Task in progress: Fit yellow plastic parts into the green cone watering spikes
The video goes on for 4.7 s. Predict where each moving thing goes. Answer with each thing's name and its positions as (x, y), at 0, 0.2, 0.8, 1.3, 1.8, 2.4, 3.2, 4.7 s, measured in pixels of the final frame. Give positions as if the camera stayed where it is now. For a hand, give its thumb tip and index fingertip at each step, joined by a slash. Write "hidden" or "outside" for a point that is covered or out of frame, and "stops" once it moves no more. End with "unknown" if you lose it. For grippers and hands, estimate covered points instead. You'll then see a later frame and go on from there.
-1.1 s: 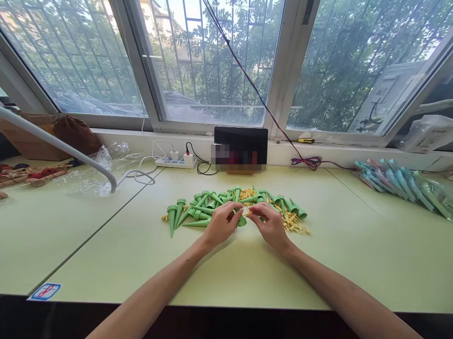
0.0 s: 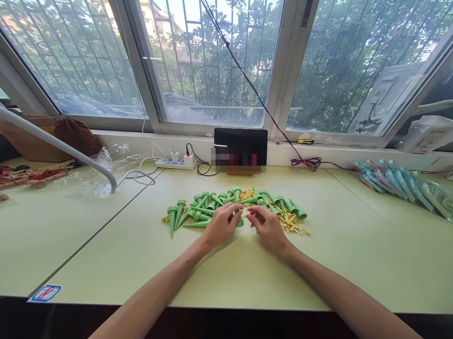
right hand: (248, 215)/(247, 212) (249, 214)/(245, 214) (248, 215)/(245, 219) (244, 221)/(242, 217) (244, 223)/(242, 219) (246, 220)/(249, 234) (247, 217)/(249, 227) (257, 208)/(256, 218)

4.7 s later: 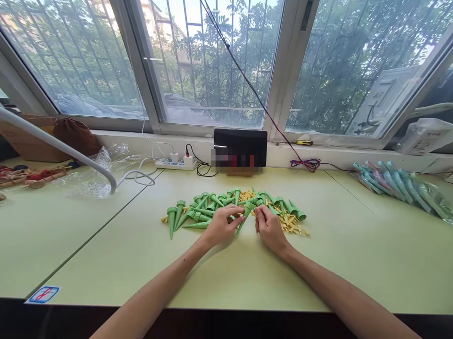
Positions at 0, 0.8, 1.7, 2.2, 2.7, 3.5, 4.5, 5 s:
left hand: (245, 217)/(248, 214) (245, 219)/(250, 214) (243, 211)/(240, 228) (246, 218)/(237, 229) (247, 224)/(240, 229) (241, 223)/(253, 215) (246, 217)/(240, 229) (247, 220)/(239, 231)

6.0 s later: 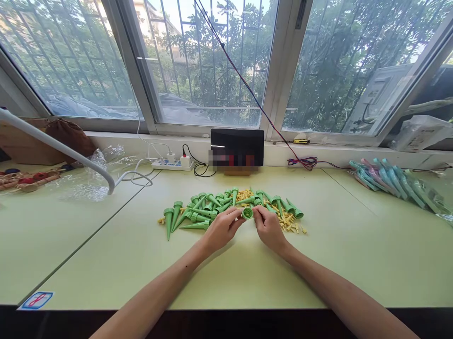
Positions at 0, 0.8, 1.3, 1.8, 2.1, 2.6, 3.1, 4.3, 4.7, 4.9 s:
green cone watering spike: (247, 214) (241, 222) (243, 216) (244, 216) (244, 216) (245, 215) (243, 206) (248, 207) stops
yellow plastic valve stem: hidden hidden hidden (248, 222) (248, 223) (250, 221) (246, 213) (247, 219) stops
left hand: (243, 218)/(246, 219) (245, 214)/(238, 229) (246, 224)/(235, 229) (246, 228)/(237, 231) (245, 229)/(237, 232) (245, 227)/(242, 230) (244, 214)/(248, 209) (246, 218)/(251, 217) (250, 221)/(255, 223) (251, 221)/(252, 226)
right hand: (254, 209)/(254, 220) (250, 217)/(250, 226) (250, 217)/(252, 228) (250, 215)/(253, 227) (248, 215)/(253, 227) (248, 212)/(252, 221) (247, 212)/(251, 218) (246, 220)/(254, 228) (242, 223)/(252, 231) (242, 222)/(252, 230)

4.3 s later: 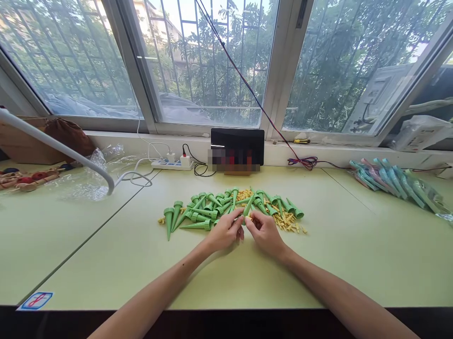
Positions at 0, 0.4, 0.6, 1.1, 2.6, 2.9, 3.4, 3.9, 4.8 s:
green cone watering spike: (248, 207) (249, 208) (248, 210) (247, 209) (246, 212) (246, 211) (245, 212) (245, 208) (242, 227)
left hand: (246, 217)/(252, 217) (250, 221)/(255, 222) (251, 221)/(252, 225) (250, 218)/(252, 221) (250, 216)/(245, 223) (250, 216)/(245, 224) (247, 212)/(245, 222) (245, 212)/(244, 217) (244, 222)/(245, 221)

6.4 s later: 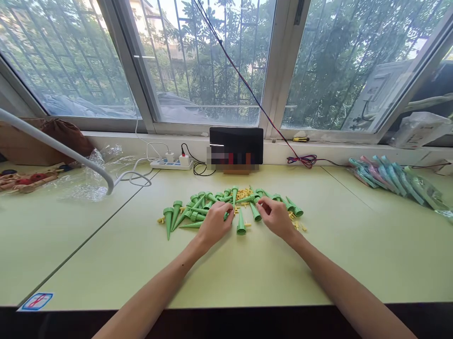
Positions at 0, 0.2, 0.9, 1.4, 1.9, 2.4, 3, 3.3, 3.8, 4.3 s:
small yellow plastic cap: hidden hidden hidden (276, 199) (257, 206) (255, 205) (256, 209) (256, 205) (247, 217) (247, 219)
left hand: (233, 210)/(235, 215) (233, 210)/(235, 215) (233, 210)/(236, 215) (234, 210)/(236, 215) (237, 213)/(239, 218) (239, 215)/(240, 221) (244, 219)/(240, 223) (243, 218)/(241, 221) (243, 216)/(243, 222) (243, 217)/(243, 226)
right hand: (258, 205)/(257, 210) (270, 197)/(267, 198) (277, 202)/(276, 205) (278, 200)/(277, 204) (259, 205)/(258, 210) (258, 207)/(258, 212) (257, 206)/(259, 211) (257, 206)/(257, 211) (245, 219)/(246, 216) (243, 222)/(245, 217)

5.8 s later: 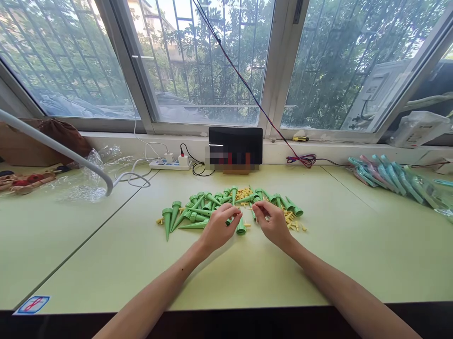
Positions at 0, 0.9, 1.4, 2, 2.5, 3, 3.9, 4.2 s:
green cone watering spike: (241, 225) (240, 222) (241, 221) (241, 223) (242, 226) (233, 212) (236, 215) (236, 215)
yellow plastic valve stem: (248, 225) (248, 225) (248, 225) (249, 226) (249, 228) (240, 210) stops
small yellow plastic cap: (254, 206) (251, 206) (251, 207) (250, 207) (252, 207) (252, 207) (248, 212) (247, 212)
left hand: (240, 214)/(242, 219) (245, 226)/(242, 228) (246, 230)/(248, 225) (246, 234)/(250, 222) (245, 238)/(251, 224) (239, 218)/(241, 206) (242, 221)/(245, 208) (242, 221)/(245, 209)

